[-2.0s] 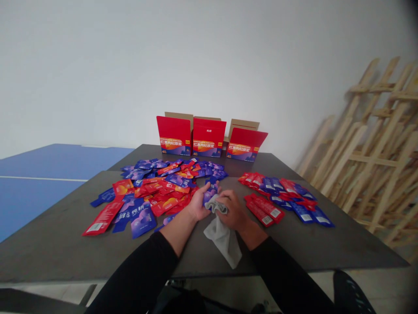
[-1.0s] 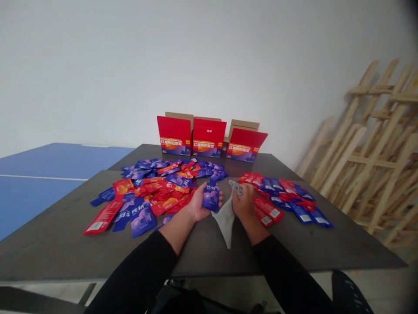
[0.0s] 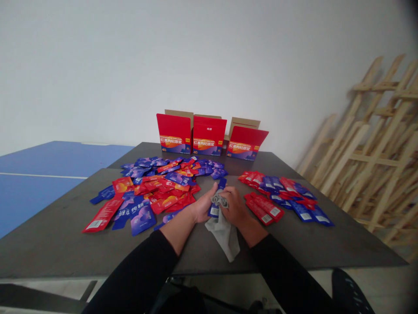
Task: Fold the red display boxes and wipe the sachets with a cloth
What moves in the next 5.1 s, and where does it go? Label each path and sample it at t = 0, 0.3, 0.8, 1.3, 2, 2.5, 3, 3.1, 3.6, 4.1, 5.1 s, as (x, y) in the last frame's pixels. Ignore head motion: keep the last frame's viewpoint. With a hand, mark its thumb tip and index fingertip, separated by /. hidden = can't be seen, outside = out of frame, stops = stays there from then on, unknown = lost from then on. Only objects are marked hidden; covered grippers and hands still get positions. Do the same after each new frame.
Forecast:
gray cloth: (223, 227) (226, 219) (219, 236) (224, 218) stops
blue sachet: (217, 199) (218, 204) (212, 190) (216, 208) (213, 192) (275, 193) (288, 211) (287, 211) (292, 213) stops
blue sachet: (219, 174) (219, 174) (219, 174) (219, 174) (219, 174) (219, 174) (219, 174) (219, 174) (218, 174) (215, 177) (206, 184)
left hand: (217, 184)/(229, 192) (220, 188)/(232, 199) (210, 180)/(215, 195) (225, 195)/(231, 203) (212, 181)/(222, 182) (229, 195)/(234, 193) (233, 204)/(237, 198) (233, 206)/(237, 199) (229, 211)/(235, 204) (230, 209)/(236, 201) (198, 176)/(211, 176)
right hand: (220, 203)/(217, 197) (229, 192)/(230, 187) (212, 216)/(207, 208) (231, 190)/(232, 186) (221, 194)/(221, 194) (280, 194)/(281, 197) (294, 207)/(294, 204) (287, 202)/(286, 199) (220, 174)/(222, 179) unknown

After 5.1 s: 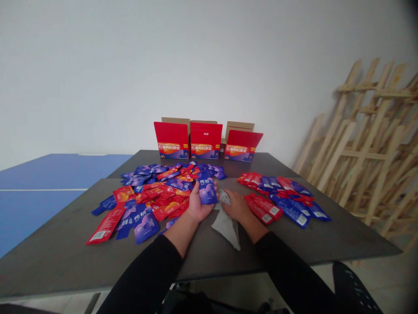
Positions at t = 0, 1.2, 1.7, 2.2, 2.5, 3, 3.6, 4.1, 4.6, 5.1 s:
gray cloth: (226, 222) (229, 217) (224, 231) (228, 218) (230, 214) (228, 228) (228, 227) (227, 219) (227, 222) (230, 225)
blue sachet: (207, 188) (220, 203) (213, 192) (218, 208) (213, 198) (207, 190) (221, 191) (214, 196) (219, 210) (212, 192)
left hand: (199, 181)/(212, 180) (223, 196)/(227, 199) (208, 184)/(220, 192) (222, 192)/(231, 203) (212, 186)/(222, 188) (204, 181)/(203, 182) (219, 188)/(229, 195) (212, 184)/(222, 190) (222, 190)/(234, 204) (208, 182)/(218, 186)
right hand: (225, 203)/(226, 191) (232, 193)/(230, 186) (218, 213)/(207, 210) (232, 191)/(230, 184) (236, 189)/(235, 183) (225, 208)/(219, 198) (226, 202)/(221, 195) (229, 201)/(225, 191) (229, 197)/(227, 189) (229, 198)/(229, 190)

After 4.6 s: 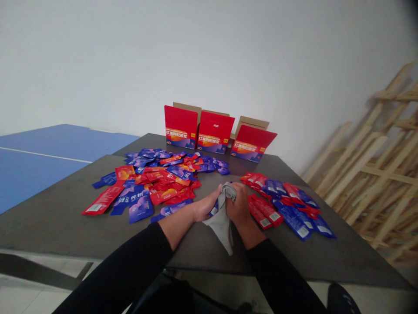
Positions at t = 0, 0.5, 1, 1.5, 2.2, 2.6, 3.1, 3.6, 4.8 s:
gray cloth: (222, 219) (224, 222) (222, 222) (222, 222) (222, 222) (222, 222) (222, 222) (222, 222) (222, 228)
blue sachet: (216, 205) (211, 186) (217, 188) (259, 191) hidden hidden hidden (265, 201) (265, 201)
blue sachet: (223, 171) (223, 171) (223, 171) (223, 171) (223, 171) (221, 170) (227, 175) (215, 190) (215, 187)
left hand: (222, 186)/(233, 201) (209, 175)/(218, 180) (220, 185)/(228, 190) (228, 192)/(230, 185) (231, 204)/(235, 196) (231, 207)/(236, 197) (231, 207)/(235, 197) (206, 173)/(219, 176) (217, 182)/(226, 184)
right hand: (229, 193)/(228, 185) (228, 194)/(229, 186) (216, 201)/(222, 182) (258, 201)/(267, 189) (230, 180)/(232, 182) (222, 170)/(228, 174) (228, 175)/(229, 177) (221, 194)/(222, 194) (222, 206)/(214, 199)

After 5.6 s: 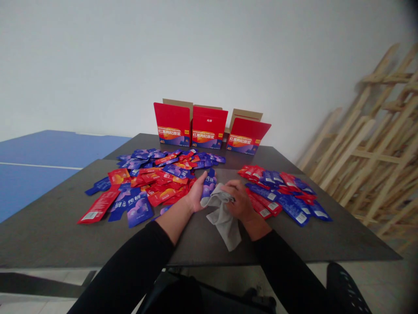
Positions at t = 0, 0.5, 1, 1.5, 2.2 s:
gray cloth: (223, 215) (225, 214) (229, 195) (224, 220) (231, 206)
blue sachet: (209, 186) (216, 204) (209, 187) (209, 183) (217, 196)
left hand: (208, 172)/(217, 176) (223, 185)/(234, 200) (211, 177)/(217, 180) (210, 177)/(216, 175) (220, 181)/(228, 192)
right hand: (224, 197)/(219, 187) (229, 189)/(227, 180) (242, 178)/(244, 174) (223, 197)/(220, 191) (239, 181)/(238, 176)

